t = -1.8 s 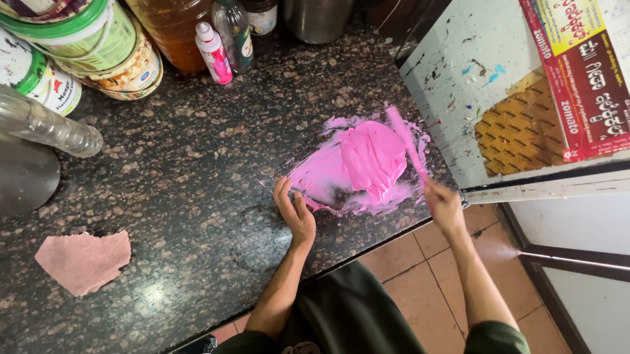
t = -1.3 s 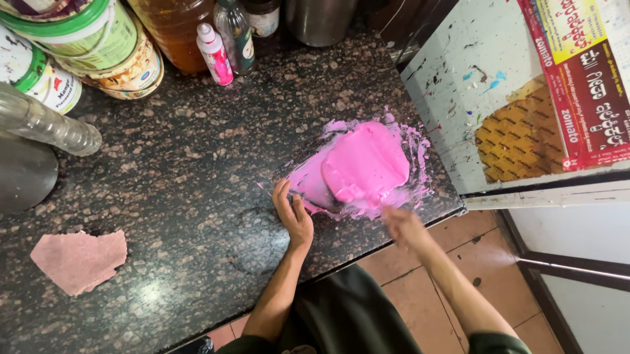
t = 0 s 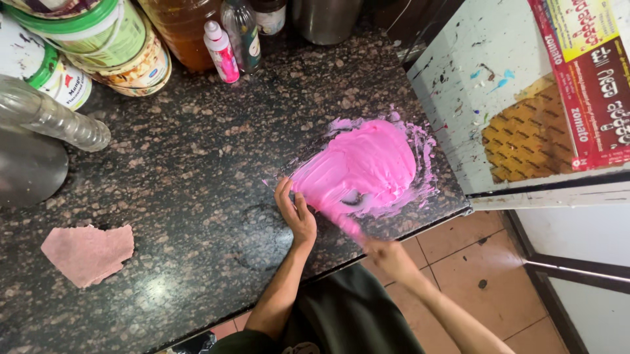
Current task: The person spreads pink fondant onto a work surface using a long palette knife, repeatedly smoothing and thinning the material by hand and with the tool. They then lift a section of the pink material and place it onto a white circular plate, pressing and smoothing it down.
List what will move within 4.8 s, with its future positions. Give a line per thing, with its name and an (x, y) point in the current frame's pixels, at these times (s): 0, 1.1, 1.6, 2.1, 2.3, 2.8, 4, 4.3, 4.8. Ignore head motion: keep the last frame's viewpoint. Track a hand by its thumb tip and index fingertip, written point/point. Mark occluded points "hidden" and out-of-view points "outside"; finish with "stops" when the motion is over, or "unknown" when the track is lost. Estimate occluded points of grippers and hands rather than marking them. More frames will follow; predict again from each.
long metal palette knife: (340, 218) (382, 195) (401, 165) (385, 174) (373, 188) (355, 206) (401, 170) (401, 171) (349, 202)
right hand: (384, 244)/(373, 231) (396, 234)/(393, 215) (413, 190)/(412, 172) (395, 205)/(391, 192) (395, 215)/(392, 203) (391, 230)/(383, 228) (412, 197)/(409, 186) (409, 203)/(404, 189) (384, 224)/(376, 208)

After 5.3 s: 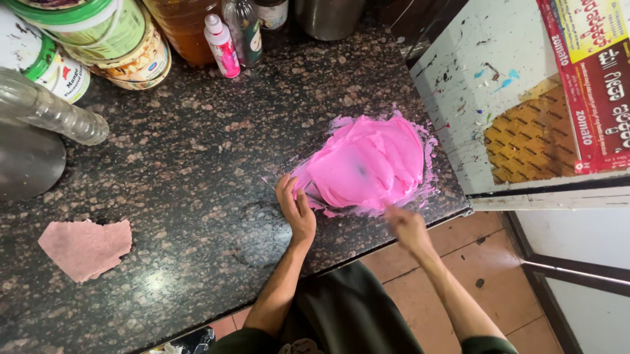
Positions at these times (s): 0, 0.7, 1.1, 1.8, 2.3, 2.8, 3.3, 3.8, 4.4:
long metal palette knife: (379, 191) (340, 211) (330, 189) (372, 220) (350, 208) (405, 170) (382, 180) (378, 185) (383, 191)
bright pink fondant paste: (367, 163) (369, 160) (377, 159) (384, 153) (378, 151) (377, 151) (368, 157) (369, 155) (374, 153)
left hand: (298, 189)/(296, 178) (283, 188)/(279, 176) (272, 192)/(267, 179) (311, 182)/(305, 169) (314, 184)/(310, 173) (307, 186)/(306, 175) stops
right hand: (388, 219)/(384, 212) (362, 242)/(360, 235) (358, 231)/(349, 219) (410, 249)/(401, 228) (374, 241)/(373, 219) (421, 179)/(419, 164) (396, 202)/(389, 188) (391, 213)/(383, 201) (398, 228)/(388, 219)

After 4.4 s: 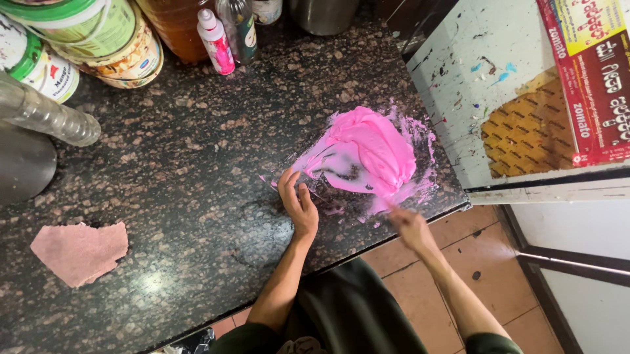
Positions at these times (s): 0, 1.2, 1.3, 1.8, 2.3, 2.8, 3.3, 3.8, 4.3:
long metal palette knife: (380, 189) (397, 176) (380, 186) (385, 180) (359, 206) (426, 171) (396, 182) (379, 131) (379, 181)
right hand: (396, 225)/(385, 217) (405, 205)/(401, 195) (403, 213)/(396, 203) (393, 214)/(386, 201) (389, 237)/(379, 225) (441, 211)/(438, 191) (412, 209)/(405, 193) (411, 138)/(392, 130) (396, 211)/(391, 197)

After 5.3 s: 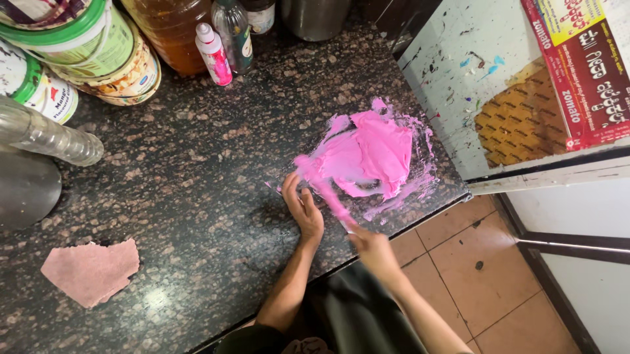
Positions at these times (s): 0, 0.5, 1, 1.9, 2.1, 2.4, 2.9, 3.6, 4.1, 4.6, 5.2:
long metal palette knife: (334, 203) (374, 189) (382, 178) (366, 195) (392, 178) (376, 179) (356, 207) (393, 187) (407, 137) (379, 183) (360, 211)
bright pink fondant paste: (370, 153) (377, 152) (372, 151) (369, 156) (368, 155) (367, 155) (367, 154) (371, 151) (365, 149) (359, 165) (367, 159)
right hand: (358, 231)/(357, 227) (390, 222)/(387, 222) (407, 195)/(404, 191) (391, 218)/(386, 207) (401, 209)/(397, 200) (388, 210)/(385, 202) (392, 228)/(388, 224) (398, 224)/(399, 208) (428, 151)/(424, 138) (418, 197)/(397, 186) (396, 233)/(387, 230)

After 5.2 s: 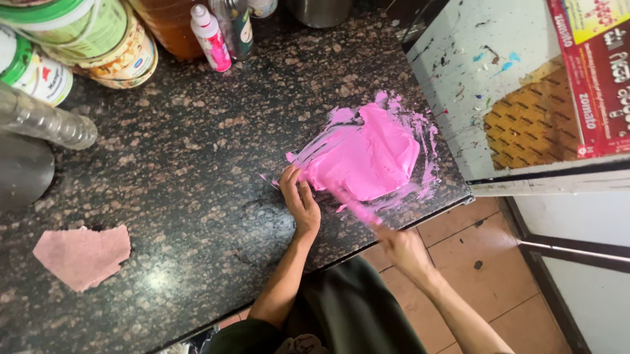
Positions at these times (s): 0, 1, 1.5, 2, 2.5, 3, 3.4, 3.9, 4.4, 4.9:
long metal palette knife: (358, 209) (329, 202) (328, 176) (426, 160) (417, 173) (387, 167) (374, 184) (371, 194) (391, 180) (377, 198)
bright pink fondant paste: (369, 156) (378, 150) (389, 150) (384, 147) (381, 150) (370, 155) (369, 153) (372, 152) (373, 152) (373, 146)
left hand: (302, 181)/(299, 170) (286, 192)/(277, 177) (274, 198)/(265, 184) (308, 191)/(305, 178) stops
right hand: (393, 234)/(385, 230) (373, 227)/(365, 221) (356, 215)/(353, 211) (434, 199)/(433, 181) (421, 206)/(424, 193) (407, 199)/(400, 180) (400, 208)/(394, 196) (390, 222)/(386, 210) (404, 217)/(400, 209) (402, 233)/(394, 223)

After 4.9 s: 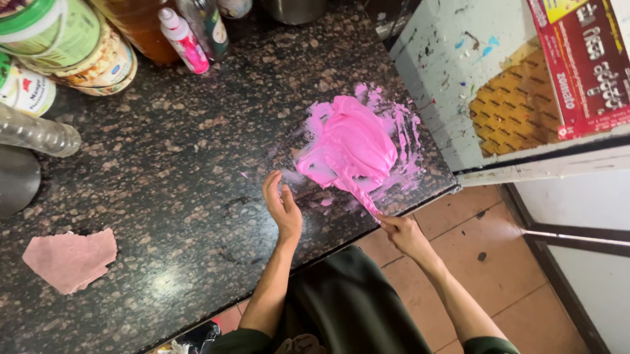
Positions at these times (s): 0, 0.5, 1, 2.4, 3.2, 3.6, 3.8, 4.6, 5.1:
long metal palette knife: (361, 195) (393, 199) (392, 201) (398, 240) (163, 219) (285, 257) (288, 201) (273, 205) (273, 193)
dusty pink wiping cloth: (70, 259) (70, 259) (70, 259) (70, 259) (236, 240) (143, 219) (203, 246) (111, 255) (75, 227)
left hand: (283, 187)/(280, 175) (280, 191)/(276, 180) (276, 193)/(271, 183) (113, 232)/(86, 222) (221, 235)/(199, 211) (118, 215)/(112, 201) (182, 241)/(191, 222) (125, 233)/(109, 215) (84, 224)/(44, 209)
right hand: (386, 228)/(379, 218) (432, 230)/(423, 209) (423, 228)/(414, 218) (426, 293)/(429, 257) (217, 263)/(202, 231) (301, 322)/(299, 269) (266, 253)/(261, 244) (272, 246)/(257, 247) (266, 237)/(257, 234)

